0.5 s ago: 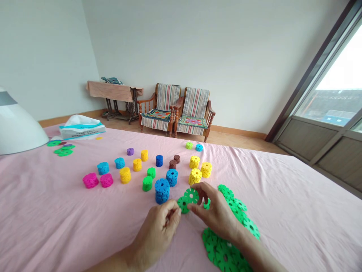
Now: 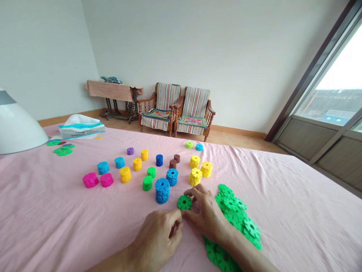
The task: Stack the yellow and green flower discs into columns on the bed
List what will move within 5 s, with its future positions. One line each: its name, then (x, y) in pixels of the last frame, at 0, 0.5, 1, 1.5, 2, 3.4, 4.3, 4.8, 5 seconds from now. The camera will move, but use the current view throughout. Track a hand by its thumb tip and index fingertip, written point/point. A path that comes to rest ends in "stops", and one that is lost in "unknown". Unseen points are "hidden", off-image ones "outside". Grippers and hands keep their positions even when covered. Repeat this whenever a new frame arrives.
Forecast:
green flower disc: (210, 205) (210, 205) (210, 205) (209, 205) (189, 199) (185, 203) stops
green flower disc: hidden hidden hidden hidden hidden hidden (219, 203) (200, 201) (201, 202)
left hand: (175, 226)/(177, 235) (175, 226)/(177, 234) (175, 227)/(177, 236) (175, 227)/(177, 235) (176, 226)/(177, 236) (174, 228)/(179, 233) (173, 220)/(184, 200) stops
right hand: (185, 212)/(183, 198) (185, 211)/(184, 197) (216, 218)/(209, 208) (213, 211)/(209, 204) (193, 207)/(190, 197) (206, 188)/(204, 187) (219, 210)/(214, 206) (204, 204)/(196, 202) (207, 211)/(196, 203)

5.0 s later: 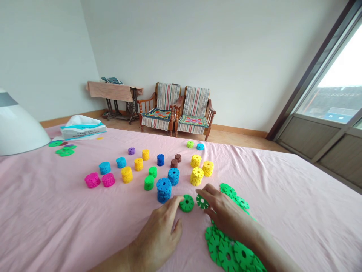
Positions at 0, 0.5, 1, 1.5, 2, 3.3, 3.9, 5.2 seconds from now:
green flower disc: (203, 201) (205, 204) (189, 197) (187, 201) (187, 202) (187, 202) (187, 202) hidden
green flower disc: hidden hidden hidden hidden hidden (229, 190) (229, 189) (187, 202)
left hand: (176, 221)/(186, 201) (175, 221)/(186, 200) (176, 220)/(183, 191) (175, 220)/(184, 190) (175, 220)/(185, 191) (175, 220)/(185, 193) stops
right hand: (209, 211)/(198, 202) (212, 213)/(200, 203) (190, 206)/(186, 191) (189, 213)/(184, 196) (191, 209)/(189, 193) (225, 192)/(228, 188) (226, 190)/(228, 192) (188, 211)/(182, 192)

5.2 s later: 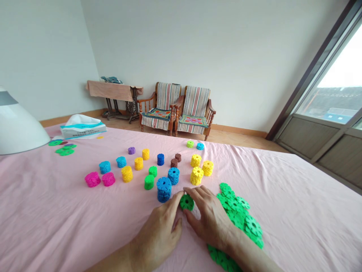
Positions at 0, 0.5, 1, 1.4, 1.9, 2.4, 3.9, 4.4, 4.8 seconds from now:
pile of green flower discs: (238, 225) (238, 225) (238, 225) (238, 225) (238, 225) (238, 225) (251, 231) (242, 206) (242, 209)
left hand: (176, 217)/(187, 191) (174, 218)/(185, 191) (176, 222)/(186, 208) (176, 222)/(187, 208) (175, 221)/(184, 226) (176, 221)/(186, 224) outside (254, 239)/(262, 234) (237, 203)/(241, 198)
right hand: (188, 210)/(182, 191) (195, 206)/(188, 191) (198, 201)/(188, 194) (198, 202)/(187, 195) (199, 201)/(187, 196) (199, 203)/(186, 197) (238, 166)/(235, 166) stops

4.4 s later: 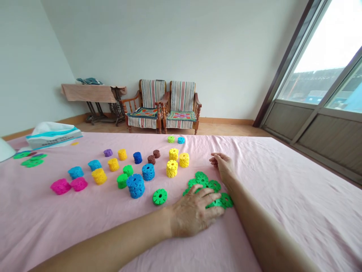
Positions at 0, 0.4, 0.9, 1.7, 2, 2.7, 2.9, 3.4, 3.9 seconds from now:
green flower disc: hidden (180, 221) (181, 219) (180, 227) (178, 226) (160, 193) stops
left hand: (217, 219)/(224, 213) (203, 190)/(208, 185) (184, 233)/(183, 217) (175, 239)/(179, 224) (170, 236)/(179, 220) (158, 199)/(161, 191) (156, 201)/(161, 195) (159, 204)/(169, 185) (166, 204)/(167, 196)

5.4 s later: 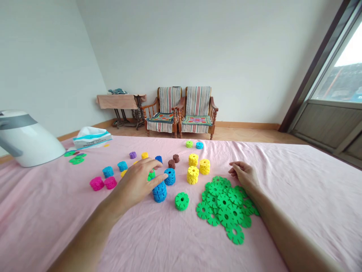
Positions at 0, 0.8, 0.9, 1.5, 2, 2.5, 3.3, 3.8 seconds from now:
green flower disc: hidden hidden hidden hidden hidden (220, 190) (205, 185) (181, 198)
left hand: (167, 174)/(165, 169) (162, 190)/(161, 181) (163, 191)/(161, 184) (162, 191)/(163, 185) (182, 219)/(189, 229) (176, 226)/(178, 237) (173, 240)/(178, 251) (165, 233)/(175, 239)
right hand: (232, 165)/(230, 165) (231, 165)/(230, 165) (231, 165)/(230, 165) (231, 165)/(230, 165) (226, 165)/(224, 166) (215, 196)/(213, 188) (201, 188)/(198, 181) (179, 207)/(176, 192)

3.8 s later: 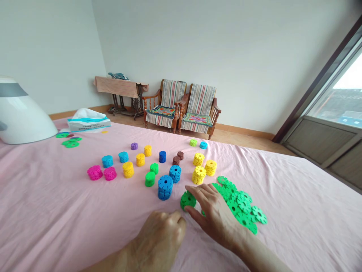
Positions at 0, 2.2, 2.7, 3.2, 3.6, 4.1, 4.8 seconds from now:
green flower disc: hidden (214, 197) (214, 197) (213, 199) (213, 199) (207, 195) (189, 199)
right hand: (187, 206)/(184, 191) (218, 210)/(211, 195) (217, 208)/(211, 195) (216, 205)/(213, 197) (215, 205)/(215, 197) (211, 203)/(208, 192) (192, 207)/(190, 193)

